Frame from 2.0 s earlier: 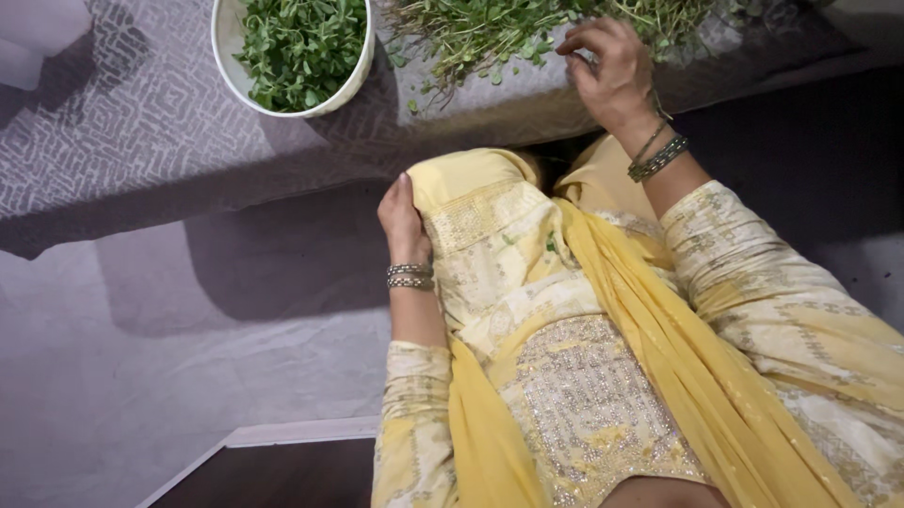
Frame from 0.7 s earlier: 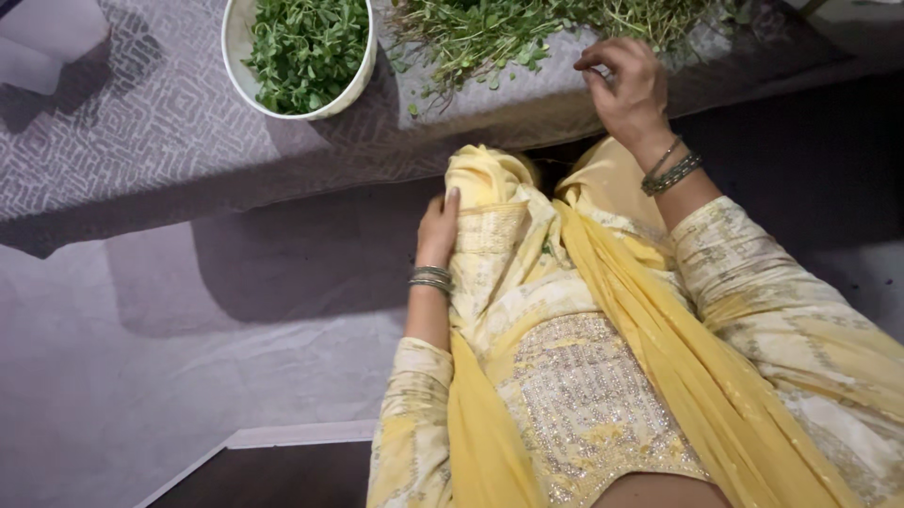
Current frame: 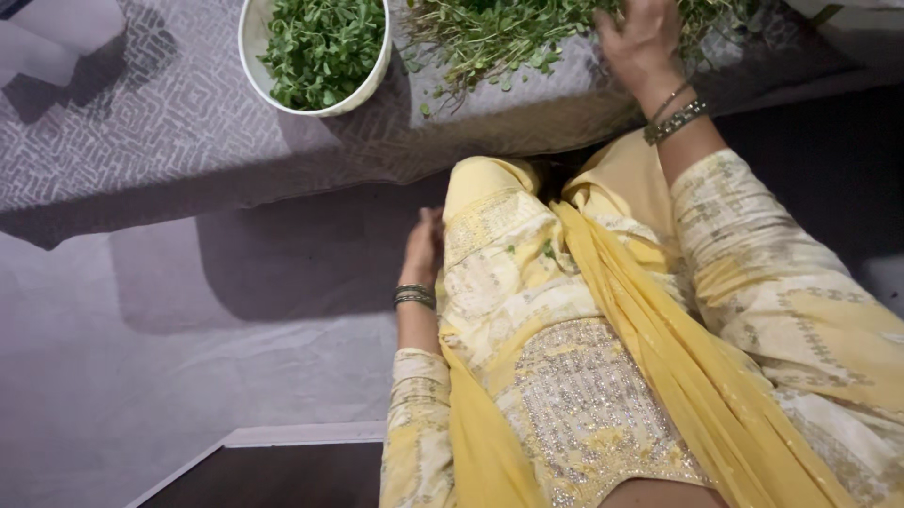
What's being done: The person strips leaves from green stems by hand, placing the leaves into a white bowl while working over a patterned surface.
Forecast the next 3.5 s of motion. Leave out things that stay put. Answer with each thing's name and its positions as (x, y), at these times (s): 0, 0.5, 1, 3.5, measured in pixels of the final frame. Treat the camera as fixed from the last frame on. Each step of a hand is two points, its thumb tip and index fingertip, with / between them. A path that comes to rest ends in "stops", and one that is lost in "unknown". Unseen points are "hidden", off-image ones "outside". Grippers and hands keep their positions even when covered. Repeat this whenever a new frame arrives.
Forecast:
left hand: (427, 211)/(447, 218) (450, 225)/(457, 230) (427, 191)/(421, 181) (497, 47)/(512, 40)

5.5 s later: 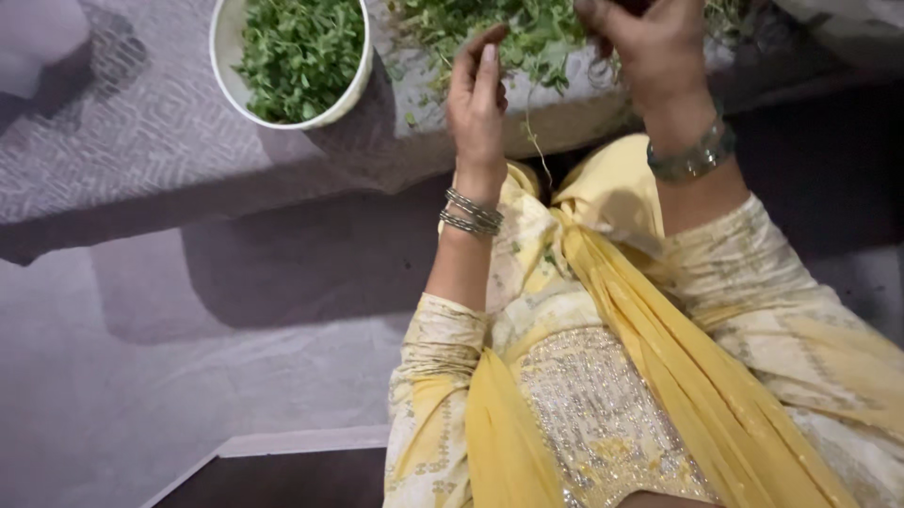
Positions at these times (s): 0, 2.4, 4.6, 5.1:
handful of plucked green leaves: hidden (470, 128) (540, 179) (536, 189)
left hand: (492, 48)/(499, 25) (454, 106)/(475, 106) (530, 146)/(543, 160) (529, 144)/(549, 149)

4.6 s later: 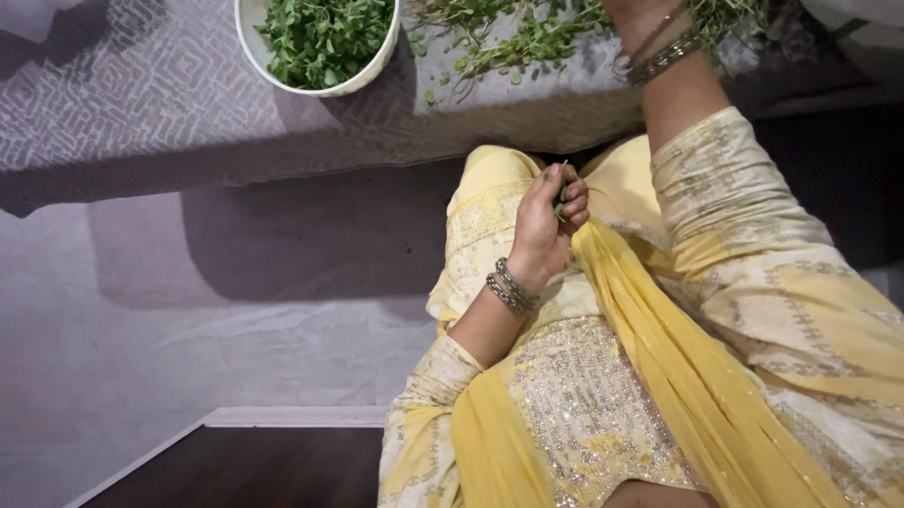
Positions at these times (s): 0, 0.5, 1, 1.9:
handful of plucked green leaves: (561, 200) (555, 210) (568, 155) (530, 116)
left hand: (554, 165)/(567, 181) (554, 164)/(573, 171) (543, 101)/(600, 111) (494, 97)/(527, 81)

